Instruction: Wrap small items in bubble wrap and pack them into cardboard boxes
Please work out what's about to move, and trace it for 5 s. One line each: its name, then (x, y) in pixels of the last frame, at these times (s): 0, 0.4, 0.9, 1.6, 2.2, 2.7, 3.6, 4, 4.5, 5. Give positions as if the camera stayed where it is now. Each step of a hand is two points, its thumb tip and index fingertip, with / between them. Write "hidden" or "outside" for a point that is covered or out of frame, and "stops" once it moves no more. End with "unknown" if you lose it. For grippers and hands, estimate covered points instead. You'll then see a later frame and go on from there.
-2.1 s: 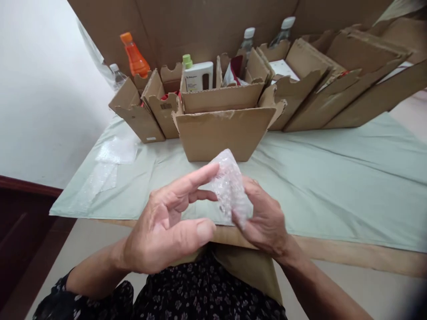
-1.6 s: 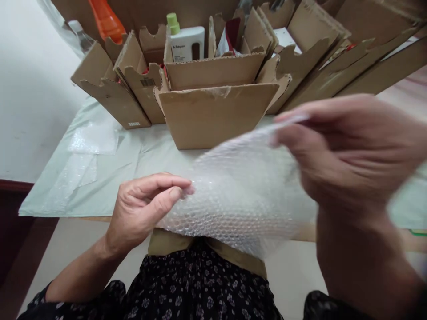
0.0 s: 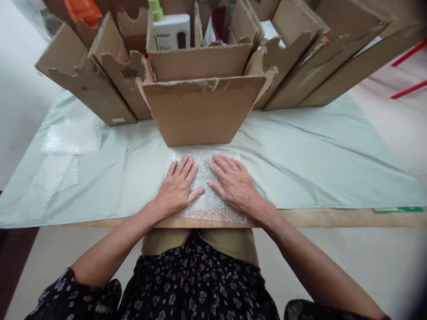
clear bubble wrap sheet: (204, 185) (209, 185) (203, 185) (206, 185) (205, 176) (206, 176) (203, 178) (207, 177) (205, 180) (202, 177)
left hand: (204, 189)/(198, 165) (202, 188)/(197, 165) (190, 205)/(192, 177) (175, 188)/(183, 178) (168, 184)/(172, 162) (171, 176)/(172, 167) (169, 179)/(165, 184) (186, 189)/(176, 162) (199, 204)/(199, 179) (171, 179)/(167, 178)
right hand: (212, 179)/(211, 162) (255, 208)/(243, 195) (247, 205)/(236, 203) (249, 203)/(240, 181) (234, 184)/(230, 186) (239, 177)/(239, 171) (233, 171)/(235, 173) (224, 176)/(229, 149) (223, 196)/(220, 178) (226, 173)/(228, 171)

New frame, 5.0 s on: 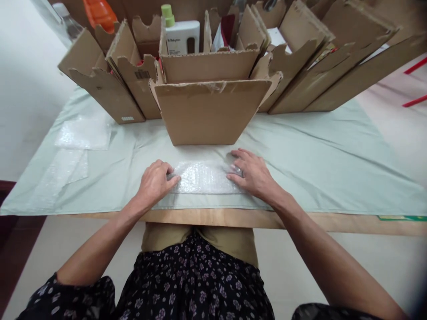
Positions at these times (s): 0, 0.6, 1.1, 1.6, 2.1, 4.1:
clear bubble wrap sheet: (205, 177) (211, 189) (214, 195) (207, 194) (204, 200) (214, 81)
left hand: (174, 177)/(170, 177) (178, 180)/(170, 157) (176, 186)/(182, 187) (171, 190)/(177, 190) (168, 195)/(174, 198) (181, 70)/(169, 91)
right hand: (228, 174)/(230, 172) (245, 182)/(253, 160) (250, 193)/(247, 193) (246, 197)/(242, 191) (240, 203)/(229, 203) unknown

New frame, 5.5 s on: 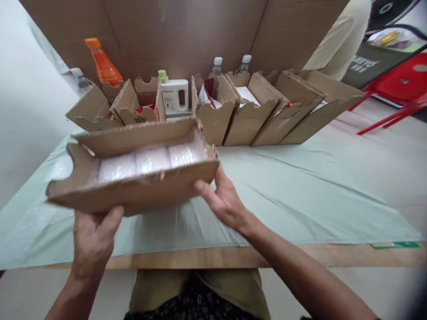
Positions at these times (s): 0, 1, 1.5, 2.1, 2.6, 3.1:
clear bubble wrap sheet: (150, 163) (168, 157) (168, 152) (171, 145) (180, 110) (181, 95)
open cardboard box with pale items: (143, 173) (171, 163) (169, 153) (170, 149) (180, 124) (181, 109)
left hand: (122, 201)/(106, 178) (182, 218)/(145, 191) (193, 221)/(170, 194) (192, 217)/(179, 187) (203, 170)/(192, 147) (203, 195)/(203, 177)
right hand: (195, 181)/(199, 144) (205, 130)/(202, 119) (198, 130)/(197, 117) (201, 141)/(195, 137) (207, 142)/(204, 140) (205, 142)/(202, 142)

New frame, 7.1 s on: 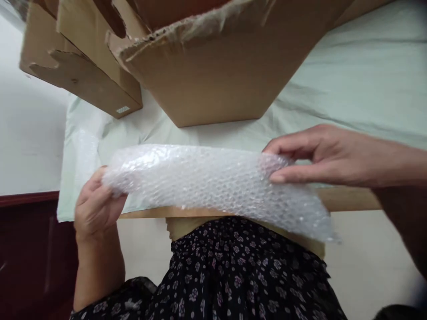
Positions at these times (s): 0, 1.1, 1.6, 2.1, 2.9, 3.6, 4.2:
long bubble wrap sheet: (213, 180) (223, 157) (235, 157) (234, 158) (237, 165) (234, 164) (226, 168)
left hand: (128, 172)/(134, 171) (216, 178)/(215, 167) (218, 169)/(214, 161) (187, 150)/(187, 155) (216, 170)/(225, 146) (200, 173)/(195, 147) (218, 194)/(215, 163)

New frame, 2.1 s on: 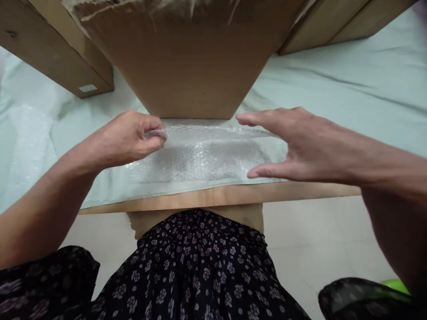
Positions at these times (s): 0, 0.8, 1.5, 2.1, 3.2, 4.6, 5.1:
long bubble wrap sheet: (204, 151) (207, 159) (205, 158) (198, 161) (210, 174) (207, 164) (161, 179)
left hand: (159, 140)/(160, 145) (188, 162)/(198, 140) (173, 164)/(170, 139) (189, 185)/(188, 156) (138, 180)/(142, 178) (134, 148)/(132, 150) (141, 141)/(141, 128)
right hand: (243, 158)/(235, 119) (234, 149)/(228, 123) (248, 156)/(253, 123) (217, 165)/(209, 144) (285, 163)/(286, 168) (264, 167)/(266, 155) (191, 217)/(188, 209)

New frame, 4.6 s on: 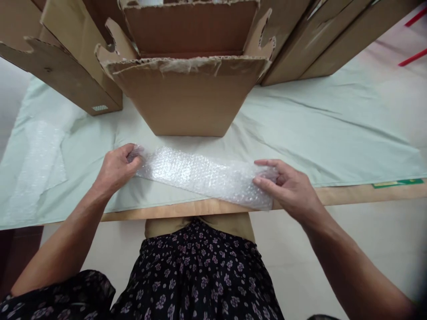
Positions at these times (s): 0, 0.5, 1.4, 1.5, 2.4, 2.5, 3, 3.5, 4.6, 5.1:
long bubble wrap sheet: (204, 175) (161, 188) (135, 165) (135, 165) (150, 176) (149, 174) (158, 179) (152, 185) (216, 171) hidden
open cardboard box with red packets: (188, 78) (188, 78) (188, 78) (188, 78) (188, 78) (188, 78) (188, 78) (188, 78) (188, 78) (199, 83)
left hand: (138, 159)/(136, 161) (145, 153)/(146, 142) (142, 193)/(147, 185) (144, 193)/(148, 186) (146, 193)/(143, 182) (144, 194)/(141, 182) (147, 186)/(142, 175) (138, 197)/(130, 179) (156, 94)/(158, 54) (151, 106)/(168, 93)
right hand: (253, 178)/(254, 168) (189, 225)/(186, 218) (151, 175)/(154, 155) (154, 185)/(149, 168) (165, 198)/(160, 190) (163, 200)/(156, 194) (165, 196)/(160, 187) (160, 191)/(155, 184) (221, 162)/(218, 165) unknown

